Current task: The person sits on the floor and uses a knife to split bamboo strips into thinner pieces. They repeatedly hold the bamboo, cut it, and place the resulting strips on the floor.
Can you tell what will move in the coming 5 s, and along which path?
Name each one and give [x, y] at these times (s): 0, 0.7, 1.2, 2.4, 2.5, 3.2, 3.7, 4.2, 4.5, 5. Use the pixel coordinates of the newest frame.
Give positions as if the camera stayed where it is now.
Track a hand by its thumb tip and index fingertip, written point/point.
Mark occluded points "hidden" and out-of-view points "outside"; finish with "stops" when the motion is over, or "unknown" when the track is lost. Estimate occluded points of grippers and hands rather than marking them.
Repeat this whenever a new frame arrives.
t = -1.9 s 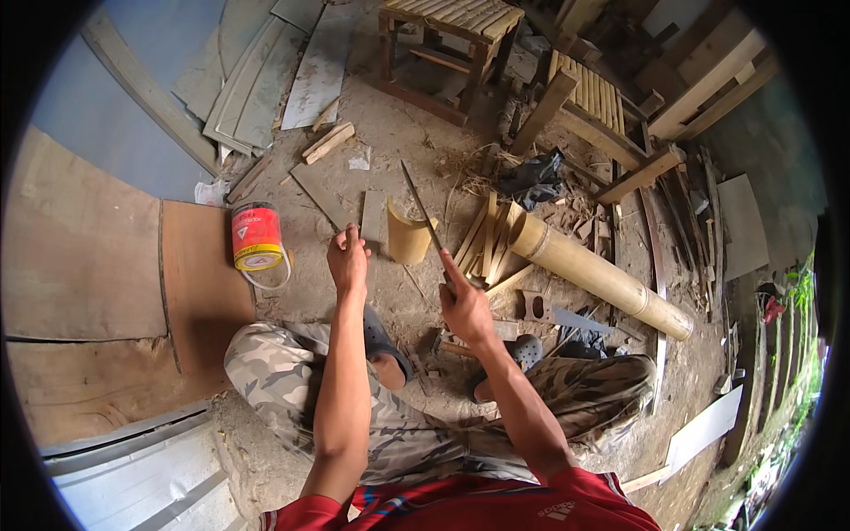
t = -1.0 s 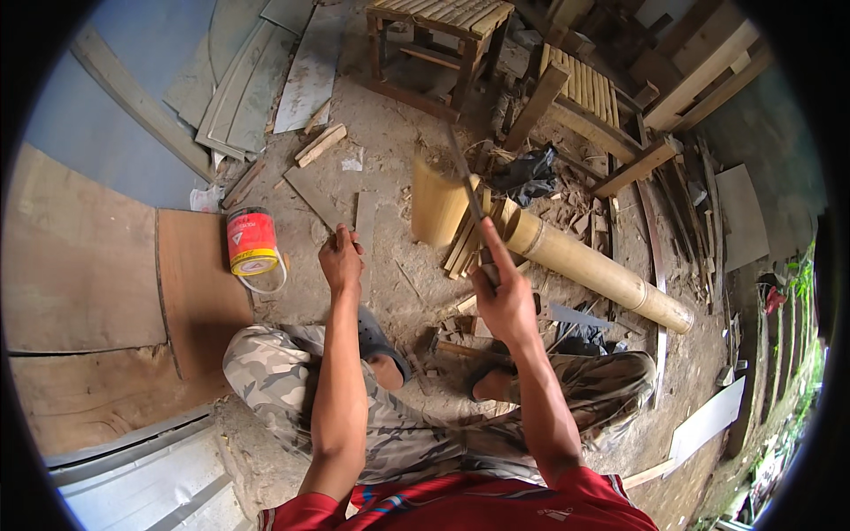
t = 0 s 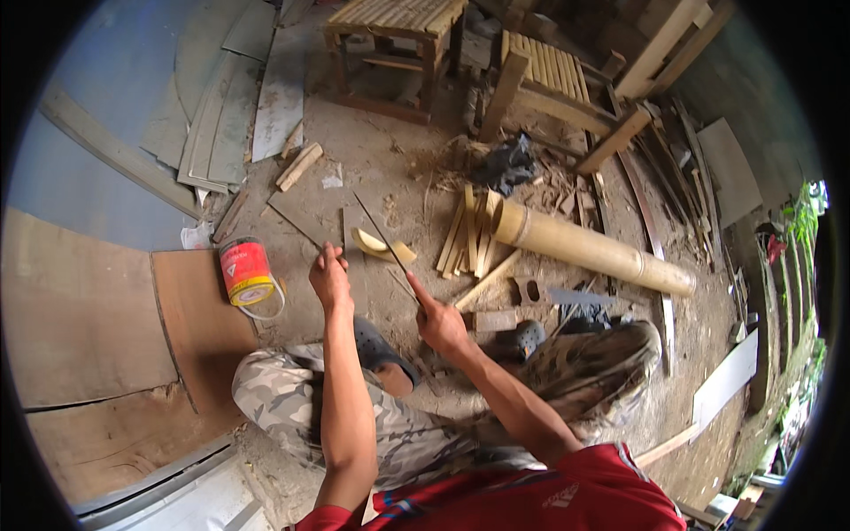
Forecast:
long machete knife: [390, 248] [423, 236] [436, 245] [443, 218] [453, 249] [426, 249] [437, 224] [412, 276] [404, 285] [415, 294]
curved half bamboo piece: [382, 248] [406, 249] [421, 255] [410, 218] [419, 250] [410, 256] [409, 223] [393, 269] [383, 269] [367, 266]
left hand: [328, 245]/[343, 254] [321, 241]/[337, 250] [323, 240]/[338, 247] [308, 247]/[317, 249] [317, 245]/[326, 247] [322, 239]/[334, 242] [323, 237]/[332, 242] [391, 264]/[380, 272] [385, 271]/[385, 279] [366, 274]/[369, 274]
right hand: [429, 310]/[419, 269] [445, 303]/[443, 257] [454, 310]/[453, 265] [448, 283]/[459, 291] [448, 288]/[459, 295] [446, 296]/[455, 300] [446, 302]/[451, 307] [428, 325]/[440, 330] [416, 337]/[431, 344] [408, 351]/[417, 357]

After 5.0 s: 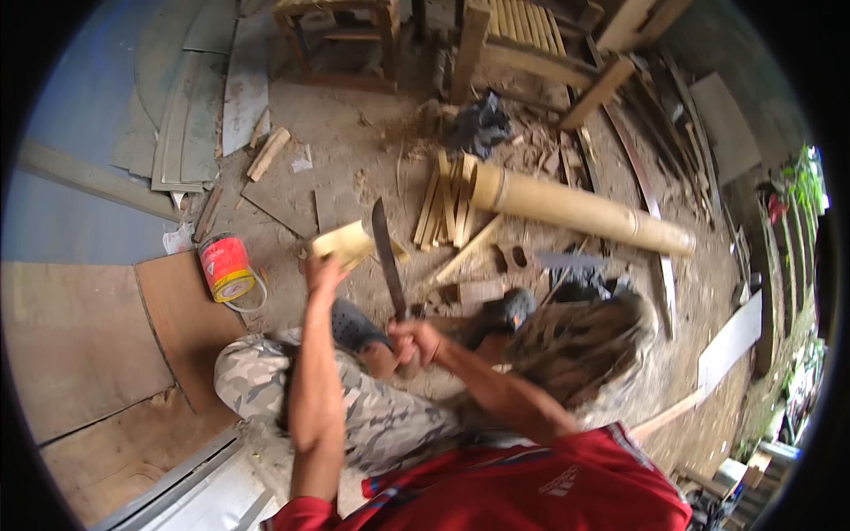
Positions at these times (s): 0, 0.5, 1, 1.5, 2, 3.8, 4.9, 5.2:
long machete knife: [390, 269] [409, 259] [418, 266] [423, 248] [421, 245] [467, 178] [415, 266] [411, 272]
curved half bamboo piece: [341, 244] [338, 248] [338, 231] [340, 242] [342, 237] [363, 255] [370, 248] [372, 246]
narrow bamboo strip: [469, 248] [469, 248] [469, 248] [469, 248] [488, 248] [469, 206] [461, 206] [461, 206]
narrow bamboo strip: [401, 254] [401, 254] [401, 254] [423, 250] [431, 235] [458, 203] hidden hidden
left hand: [340, 253]/[345, 252] [334, 255]/[338, 254] [317, 241]/[327, 243] [323, 254]/[325, 255] [325, 255]/[325, 256] [360, 252]/[360, 255] [388, 250]/[349, 235] [383, 252]/[352, 233]
right hand: [387, 330]/[397, 335] [414, 306]/[423, 310] [419, 312]/[432, 321] [434, 287]/[439, 286] [427, 285]/[432, 286] [464, 228]/[475, 225] [439, 325]/[455, 325] [437, 324]/[452, 324]

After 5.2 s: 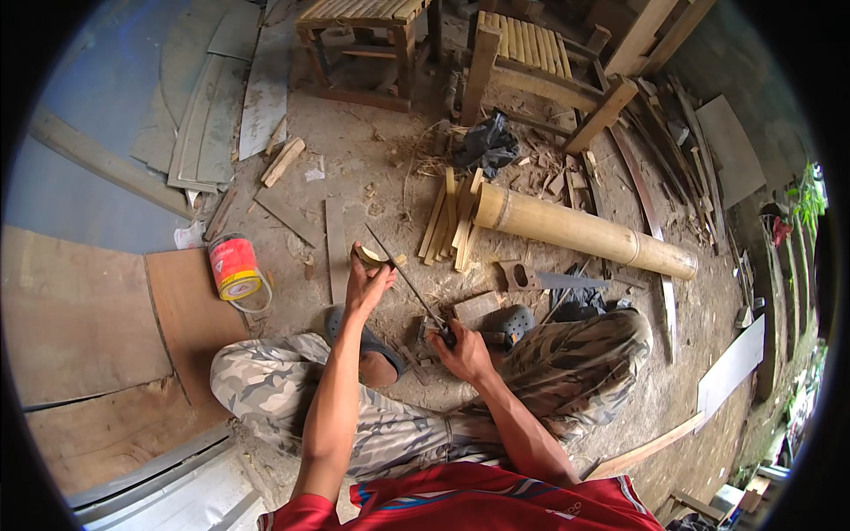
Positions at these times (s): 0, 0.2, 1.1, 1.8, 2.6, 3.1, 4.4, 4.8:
long machete knife: [410, 284] [408, 282] [404, 282] [397, 256] [413, 277] [404, 248] [398, 263] [398, 265]
left hand: [385, 264]/[356, 245] [386, 264]/[353, 245] [383, 267]/[359, 247] [386, 257]/[358, 242] [446, 213]/[430, 165] [330, 213]/[315, 207] [361, 245]/[361, 257] [341, 233]/[358, 251]
right hand: [433, 335]/[448, 336] [431, 335]/[447, 335] [425, 335]/[441, 335] [415, 305]/[434, 312] [421, 310]/[432, 313] [422, 304]/[434, 307] [418, 319]/[430, 323] [419, 319]/[430, 323]

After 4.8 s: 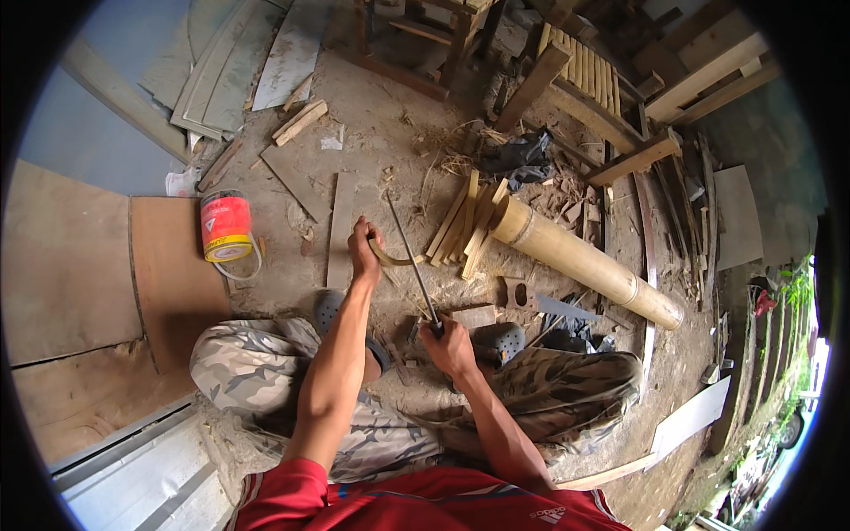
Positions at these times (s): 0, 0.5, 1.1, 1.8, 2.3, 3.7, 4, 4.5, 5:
long machete knife: [413, 264] [413, 269] [413, 255] [409, 242] [412, 240] [416, 231] [422, 214] [439, 216] [421, 229]
curved half bamboo piece: [390, 259] [389, 260] [393, 247] [388, 243] [392, 242] [384, 238] [385, 217] [412, 225] [400, 234]
left hand: [359, 217]/[371, 239] [350, 221]/[368, 240] [354, 212]/[374, 226] [327, 224]/[341, 216] [303, 194]/[323, 197] [298, 228]/[315, 230] [297, 228]/[312, 230] [311, 226]/[325, 227] [310, 224]/[323, 228]
right hand: [425, 325]/[433, 329] [427, 332]/[435, 333] [423, 320]/[432, 325] [422, 307]/[431, 311] [427, 307]/[439, 311] [428, 304]/[436, 260] [435, 296]/[446, 248] [446, 279]/[457, 235] [429, 303]/[437, 256]

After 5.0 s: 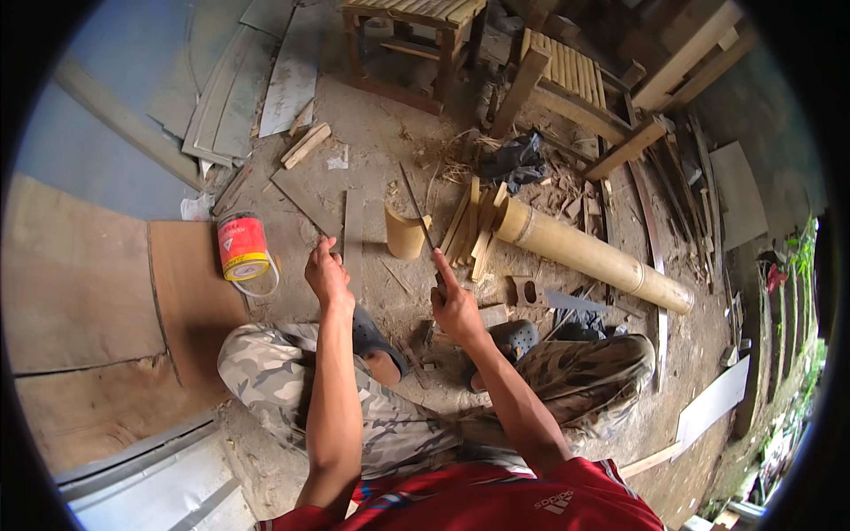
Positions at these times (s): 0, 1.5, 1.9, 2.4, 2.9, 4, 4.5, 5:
long machete knife: [424, 227] [440, 186] [422, 204] [423, 218] [417, 226] [424, 238] [414, 242] [418, 235]
curved half bamboo piece: [405, 234] [414, 187] [407, 209] [408, 223] [405, 228] stops
right hand: [438, 296]/[441, 251] [447, 266]/[459, 216] [435, 274]/[437, 233] [438, 287]/[440, 246] [432, 296]/[436, 256] stops

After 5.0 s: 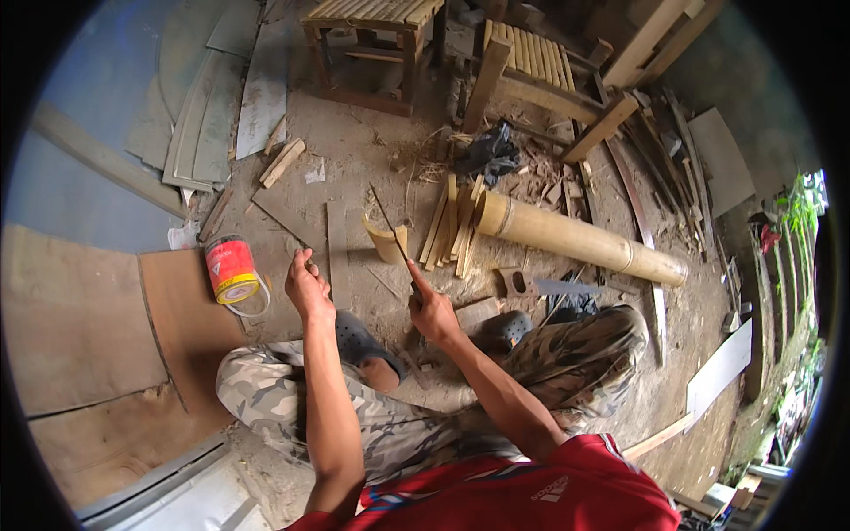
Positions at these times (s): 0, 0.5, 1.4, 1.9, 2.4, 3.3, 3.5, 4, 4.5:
long machete knife: [397, 240] [399, 235] [403, 239] [408, 204] [399, 229] [379, 273] [376, 277] [408, 291] [433, 263]
curved half bamboo piece: [385, 242] [386, 240] [391, 239] [385, 198] [382, 220] [366, 266] [364, 268] [346, 277] [357, 274]
narrow bamboo strip: hidden hidden hidden hidden hidden [391, 272] [388, 275] [429, 270] [467, 295]
left hand: [297, 249]/[309, 248] [296, 248]/[309, 247] [301, 242]/[314, 242] [292, 244]/[306, 244] [297, 241]/[310, 241] [363, 259]/[365, 267] [359, 262]/[360, 266] [335, 272]/[334, 272] [342, 271]/[345, 275]
right hand: [417, 300]/[416, 259] [416, 292]/[415, 253] [414, 294]/[419, 259] [419, 287]/[427, 242] [417, 293]/[418, 254] [394, 320]/[411, 327] [392, 327]/[404, 330] [394, 328]/[403, 338] [434, 309]/[442, 311]

